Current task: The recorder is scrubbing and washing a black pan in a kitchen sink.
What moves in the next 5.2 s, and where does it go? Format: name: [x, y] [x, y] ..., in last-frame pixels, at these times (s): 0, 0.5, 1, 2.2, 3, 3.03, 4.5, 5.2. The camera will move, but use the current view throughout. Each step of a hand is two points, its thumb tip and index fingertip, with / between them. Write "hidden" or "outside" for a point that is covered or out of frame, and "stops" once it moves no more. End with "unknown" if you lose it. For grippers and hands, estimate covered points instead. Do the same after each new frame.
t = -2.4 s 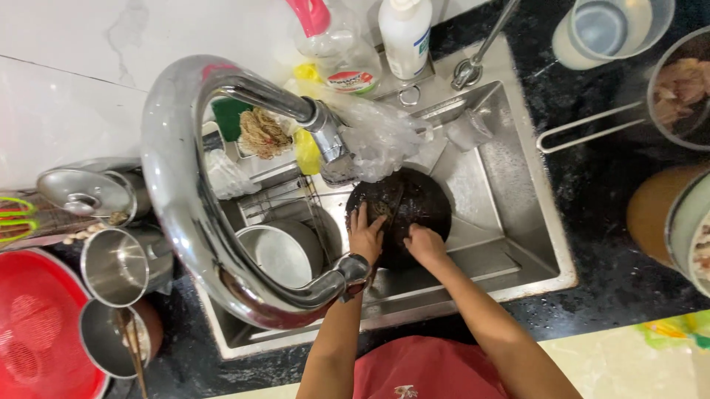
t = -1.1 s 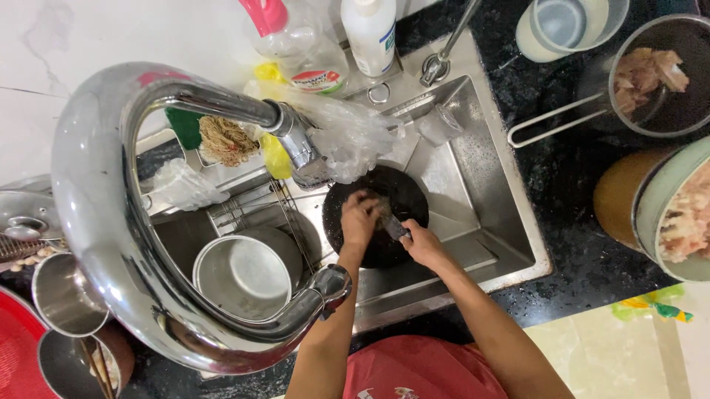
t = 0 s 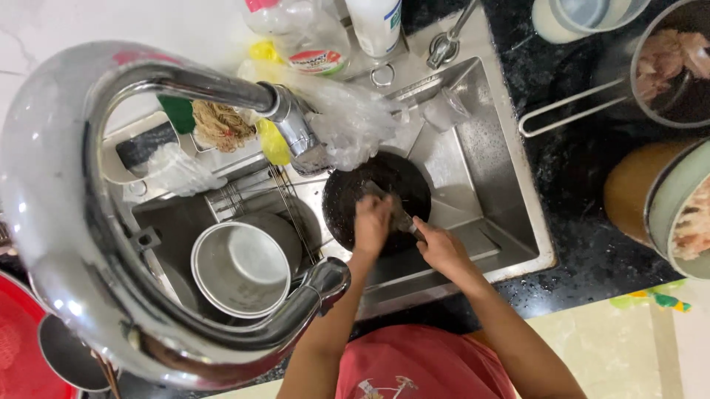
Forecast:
round black pan: [377, 203] [377, 203] [377, 203] [377, 203] [377, 203] [377, 203] [372, 232] [378, 224]
wooden-handled knife: [408, 223] [419, 219] [418, 217] [469, 218] [482, 220] [480, 220] [451, 209] [451, 209]
steel wool scrubber: [387, 206] [391, 216] [399, 215] hidden hidden hidden [383, 209] [398, 203]
left hand: [387, 208]/[390, 199] [393, 214]/[392, 209] [409, 217]/[404, 200] [387, 214]/[398, 204] [378, 212]/[391, 199] [378, 209]/[387, 194] [324, 254]/[327, 248] [324, 230]/[332, 225]
right hand: [420, 246]/[416, 219] [432, 232]/[426, 234] [430, 233]/[428, 238] [482, 246]/[483, 221] [499, 251]/[498, 236] [493, 248]/[491, 234] [381, 212]/[374, 200] [384, 212]/[378, 202]

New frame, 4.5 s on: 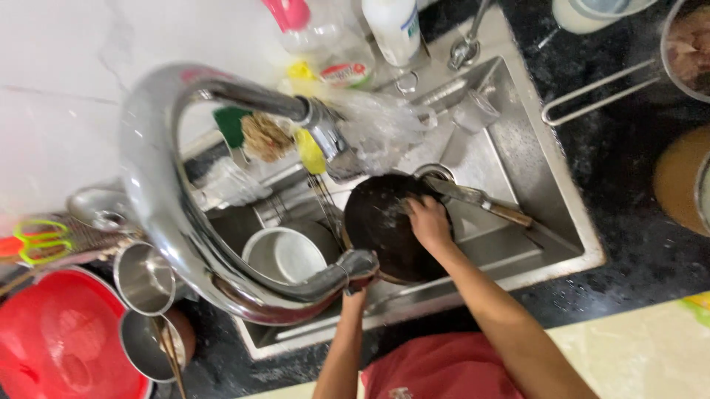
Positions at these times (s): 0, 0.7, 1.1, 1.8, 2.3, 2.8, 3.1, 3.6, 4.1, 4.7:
steel wool scrubber: [407, 206] [420, 199] hidden hidden hidden [402, 199] [385, 197] [373, 249] [413, 222] [402, 218]
left hand: [352, 252]/[355, 247] [351, 228]/[359, 225] [355, 229]/[360, 227] [343, 216]/[356, 221] [362, 223]/[358, 224] [364, 235]/[347, 233] [366, 239]/[342, 234] [363, 235]/[337, 215] [357, 231]/[353, 231] [360, 246]/[350, 251]
right hand: [405, 209]/[397, 198] [407, 208]/[401, 199] [404, 216]/[403, 213] [369, 227]/[360, 209] [403, 202]/[404, 202] [402, 205]/[401, 199] [390, 204]/[390, 196] [386, 239]/[385, 234] [412, 221]/[410, 205] [410, 233]/[410, 201]

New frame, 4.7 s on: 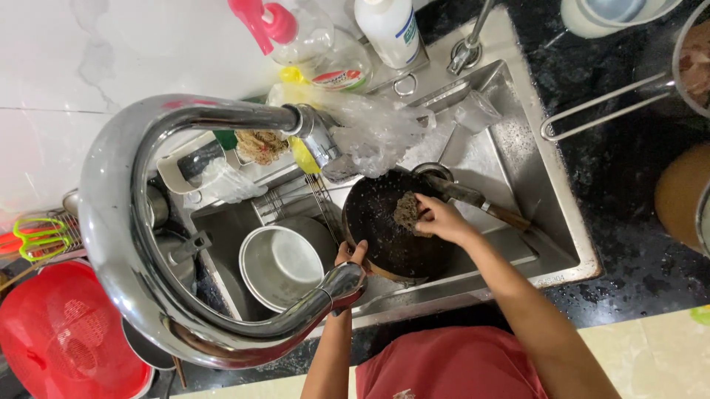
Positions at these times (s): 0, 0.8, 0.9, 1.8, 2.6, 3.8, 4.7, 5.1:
steel wool scrubber: [408, 212] [407, 213] [406, 211] [415, 232] [429, 210] [406, 229] [434, 212] [382, 246]
left hand: [364, 240]/[354, 243] [365, 241]/[362, 245] [363, 239]/[360, 242] [368, 245]/[352, 240] [377, 258]/[367, 255] [374, 247]/[363, 243] [376, 243]/[367, 240] [378, 244]/[372, 244]
right hand: [416, 227]/[417, 193] [411, 229]/[409, 194] [411, 227]/[414, 191] [417, 248]/[417, 219] [428, 220]/[433, 199] [406, 235]/[412, 228] [420, 226]/[427, 219] [385, 260]/[383, 240]

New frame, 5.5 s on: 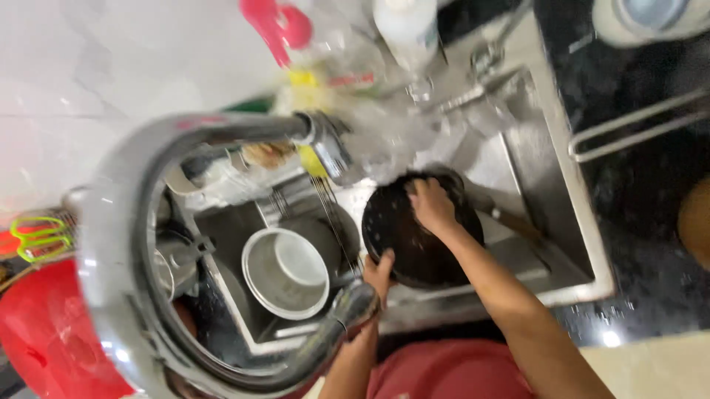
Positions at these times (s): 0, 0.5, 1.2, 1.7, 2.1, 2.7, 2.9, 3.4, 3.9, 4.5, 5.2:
round black pan: [423, 231] [423, 230] [425, 227] [423, 222] [422, 222] [422, 226] [422, 223] [422, 223] [430, 228] [432, 229] [403, 227]
steel wool scrubber: [412, 188] hidden hidden [445, 201] [414, 241] [419, 244] [447, 204] hidden hidden hidden [428, 232]
left hand: [391, 253]/[383, 249] [392, 253]/[386, 252] [394, 247]/[384, 247] [393, 246]/[386, 247] [393, 241]/[385, 244] [391, 242]/[383, 244] [390, 242]/[384, 244] [391, 244]/[386, 245] [395, 245]/[390, 250] [402, 255]/[381, 253] [367, 222]/[367, 214]
right hand: [411, 194]/[416, 187] [383, 201]/[386, 200] [396, 200]/[400, 193] [440, 201]/[445, 195] [416, 252]/[414, 230] [417, 249]/[423, 231] [443, 212]/[448, 199] [384, 230]/[380, 216] [397, 203]/[399, 198] [442, 194]/[453, 183] [423, 236]/[435, 218]

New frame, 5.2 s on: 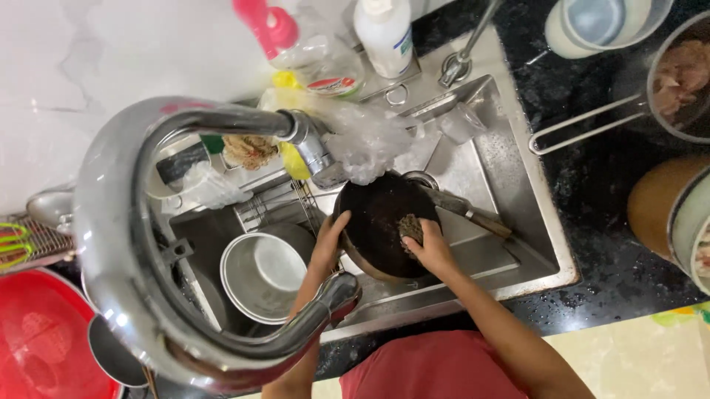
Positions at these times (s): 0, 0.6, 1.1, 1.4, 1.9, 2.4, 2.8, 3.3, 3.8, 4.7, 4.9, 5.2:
round black pan: [387, 226] [386, 229] [391, 223] [389, 222] [391, 221] [390, 227] [389, 222] [387, 223] [384, 221] [366, 232] [372, 230] [373, 236]
steel wool scrubber: [410, 232] [375, 220] [372, 199] [368, 194] [385, 182] [358, 206] [379, 208] [415, 212] [386, 219] [342, 219] [346, 221] [353, 224]
left hand: [353, 218]/[353, 212] [354, 240]/[343, 233] [360, 228]/[327, 206] [362, 228]/[329, 204] [365, 229]/[331, 206] [365, 228]/[333, 206] [361, 226]/[330, 202] [356, 222]/[328, 197] [363, 229]/[336, 210] [328, 232]/[309, 211] [335, 233]/[318, 211] [338, 231]/[321, 205]
right hand: [405, 236]/[418, 219] [380, 227]/[386, 222] [380, 200]/[387, 196] [378, 196]/[385, 191] [376, 184]/[383, 181] [364, 199]/[372, 190] [380, 212]/[388, 205] [417, 206]/[425, 203] [388, 218]/[399, 206] [347, 221]/[350, 212] [343, 202]/[350, 201] [353, 195]/[357, 199]

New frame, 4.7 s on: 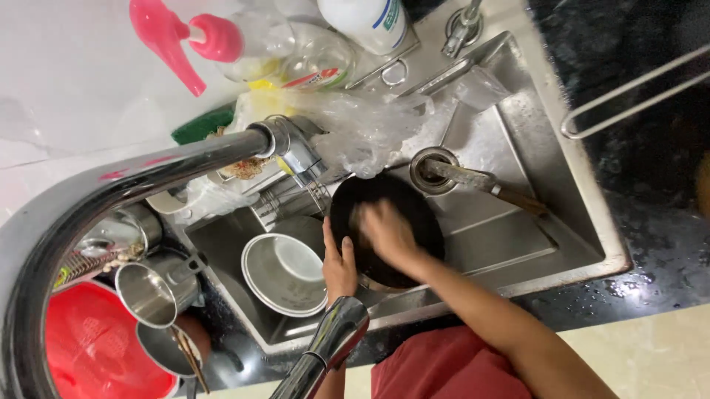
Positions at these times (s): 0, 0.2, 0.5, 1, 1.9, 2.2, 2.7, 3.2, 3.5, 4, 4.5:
steel wool scrubber: [359, 219] [364, 221] [372, 224] [385, 229] hidden hidden hidden hidden hidden [430, 181] [421, 188]
clear plastic bag: [364, 129] [364, 129] [364, 129] [364, 129] [375, 133] [353, 145] [352, 148] [369, 142] [368, 131] stops
left hand: [346, 239]/[322, 219] [353, 239]/[331, 217] [356, 237]/[333, 212] [355, 227]/[335, 201] [361, 227]/[339, 201] [365, 224]/[342, 198] [367, 226]/[343, 200] [367, 224]/[344, 198] [366, 225]/[343, 201] [364, 226]/[340, 200] [353, 224]/[334, 201]
right hand: [365, 221]/[368, 210] [358, 200]/[366, 196] [369, 188]/[374, 191] [382, 225]/[381, 211] [382, 177]/[382, 172] [368, 164]/[362, 139] [328, 149]/[322, 127] [321, 148]/[320, 122] [338, 175]/[330, 135] [439, 181]/[435, 155] [431, 187]/[427, 180]

